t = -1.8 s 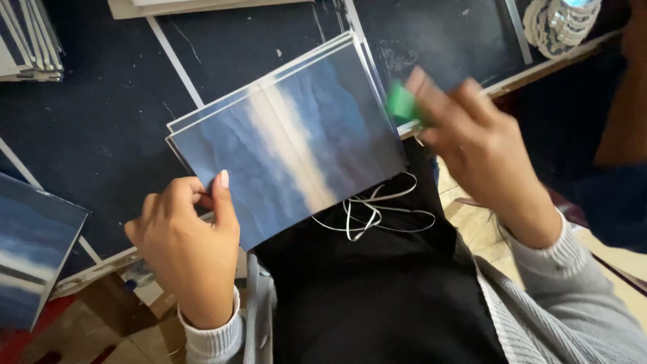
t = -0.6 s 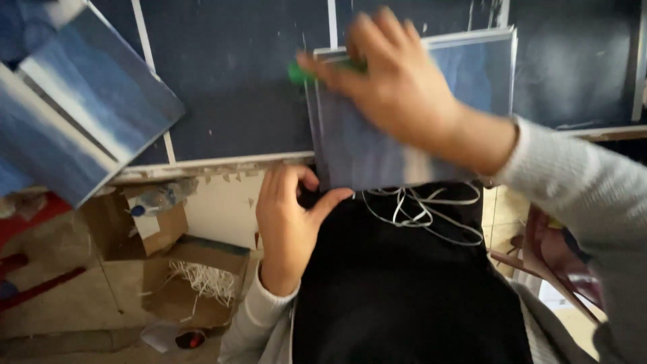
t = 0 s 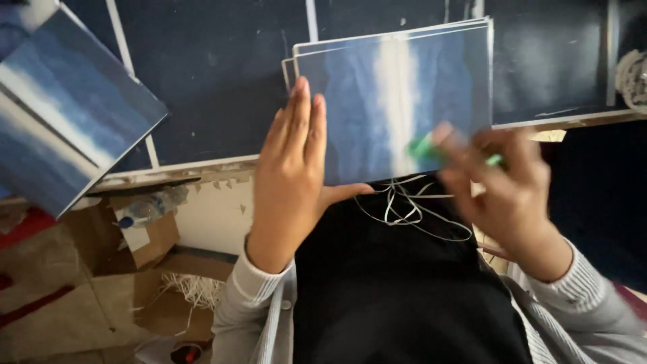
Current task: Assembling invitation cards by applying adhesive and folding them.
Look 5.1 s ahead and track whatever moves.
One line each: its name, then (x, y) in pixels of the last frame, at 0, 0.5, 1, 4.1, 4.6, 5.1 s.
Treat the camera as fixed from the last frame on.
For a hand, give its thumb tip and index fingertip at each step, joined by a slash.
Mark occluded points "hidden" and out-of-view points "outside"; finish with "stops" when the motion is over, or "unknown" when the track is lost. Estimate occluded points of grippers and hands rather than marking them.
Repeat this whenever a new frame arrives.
green utility cutter: (445, 154) (429, 85) hidden hidden hidden outside
blue gatefold invitation card: (394, 106) (369, 108) (395, 103) (399, 91) stops
left hand: (378, 188)/(319, 98) (310, 170)/(298, 173) (313, 170)/(282, 150) outside outside outside
right hand: (442, 173)/(462, 151) (400, 132)/(456, 63) unknown

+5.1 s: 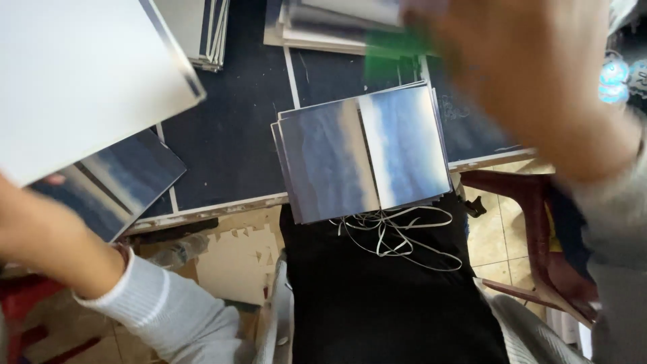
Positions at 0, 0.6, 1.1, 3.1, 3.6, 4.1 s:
green utility cutter: (404, 49) (355, 241) (367, 260) (435, 273) (498, 178) (645, 117)
blue gatefold invitation card with white back: (81, 76) (363, 111) (419, 156) hidden (360, 145) (475, 87)
purple cover board with brown cardboard back: (364, 12) (420, 179) (365, 159) stops
left hand: outside/(8, 160) (307, 189)/(282, 151) (341, 216)/(342, 178) unknown
right hand: (395, 60)/(477, 83) (359, 205)/(363, 198) (368, 222)/(381, 230) (448, 283)/(417, 251) (471, 216)/(459, 160) (579, 100)/(629, 77)

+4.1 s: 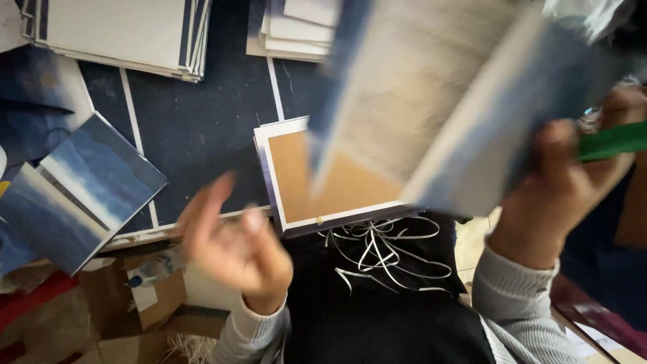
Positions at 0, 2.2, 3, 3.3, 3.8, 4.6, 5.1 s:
green utility cutter: (612, 142) hidden hidden hidden (471, 198) (427, 157) (427, 157)
blue gatefold invitation card with white back: (450, 106) hidden (564, 226) (529, 201) (352, 201) (343, 161) (343, 156)
purple cover board with brown cardboard back: (334, 187) (339, 167) (345, 151) stops
left hand: (263, 216)/(235, 193) (339, 211)/(331, 206) (356, 285)/(327, 274) (361, 280)/(353, 274) (292, 217)/(270, 233) (273, 174)/(267, 192) (276, 163)/(272, 185)

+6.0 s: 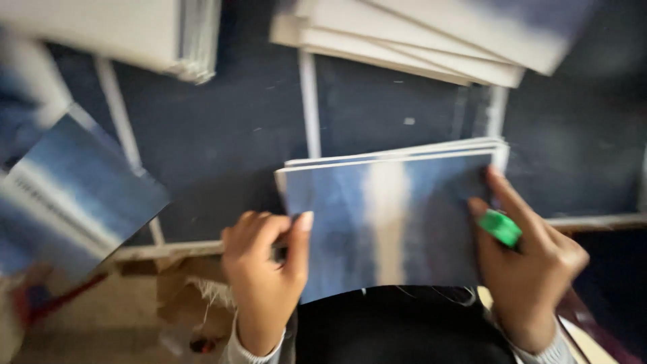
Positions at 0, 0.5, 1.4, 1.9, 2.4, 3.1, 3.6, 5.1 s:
green utility cutter: (501, 227) (489, 223) (550, 254) (542, 250) (539, 258) (540, 262) (510, 228) (517, 228)
blue gatefold invitation card with white back: (388, 224) (387, 219) (383, 226) (383, 225) (380, 223) (385, 228) (384, 226) (396, 240)
left hand: (306, 217)/(292, 240) (308, 217)/(293, 243) (306, 214)/(287, 235) (332, 257)/(282, 233) (324, 249)/(280, 221) (311, 234)/(283, 227) (317, 225)/(282, 237) (342, 254)/(307, 256)
right hand: (477, 198)/(500, 173) (474, 199)/(490, 172) (482, 253)/(488, 241) (476, 253)/(486, 251) (467, 271)/(526, 257) (481, 268)/(497, 240) (473, 229)/(492, 245) (484, 235)/(499, 214)

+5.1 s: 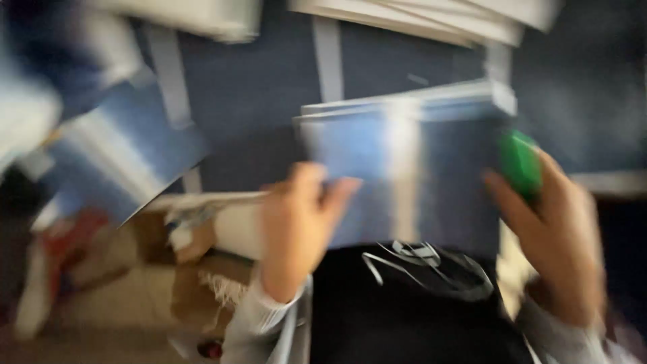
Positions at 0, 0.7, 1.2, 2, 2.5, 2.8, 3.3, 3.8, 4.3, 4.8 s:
green utility cutter: (522, 167) hidden hidden (634, 286) (641, 302) (639, 295) (531, 206) (491, 178) (490, 174) (489, 171)
blue gatefold invitation card with white back: (404, 177) (390, 183) (406, 167) (445, 264) (515, 349) (503, 314) (399, 196) (384, 173) stops
purple cover board with brown cardboard back: hidden (313, 151) (324, 143) (425, 169) (393, 183) (387, 170) (388, 112) stops
left hand: (353, 183)/(321, 187) (339, 186)/(346, 187) (348, 173)/(359, 161) (363, 294)/(350, 265) (377, 203)/(370, 153) (369, 190)/(358, 153) (318, 206)/(313, 223) (305, 187)/(300, 204) (303, 188)/(299, 206) (307, 181)/(304, 201)

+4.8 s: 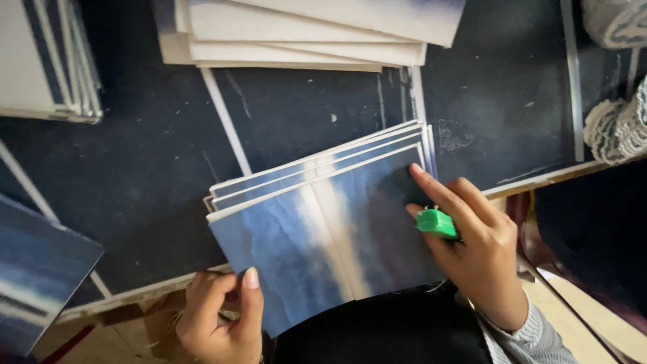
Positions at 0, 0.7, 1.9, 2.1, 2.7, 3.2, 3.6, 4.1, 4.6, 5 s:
green utility cutter: (438, 223) (455, 213) (434, 210) (432, 204) (498, 222) (485, 226) (479, 224) (464, 209) (442, 156) (414, 169)
blue gatefold invitation card with white back: (330, 238) (336, 241) (334, 236) (332, 238) (332, 234) (328, 228) (325, 228) (326, 217) (318, 212) (311, 203)
left hand: (248, 271)/(251, 291) (243, 267)/(244, 297) (250, 262)/(248, 289) (251, 260)/(250, 287) (245, 256)/(247, 275) (270, 257)/(239, 280) (269, 256)/(237, 277) (275, 254)/(240, 276) (278, 246)/(232, 277) (268, 238)/(222, 266)
right hand: (413, 206)/(417, 168) (413, 196)/(425, 163) (413, 200)/(414, 163) (413, 199)/(417, 158) (438, 232)/(443, 237) (430, 239)/(440, 248) (427, 239)/(442, 247) (481, 222)/(478, 208) (410, 163)/(421, 150) (398, 163)/(396, 148)

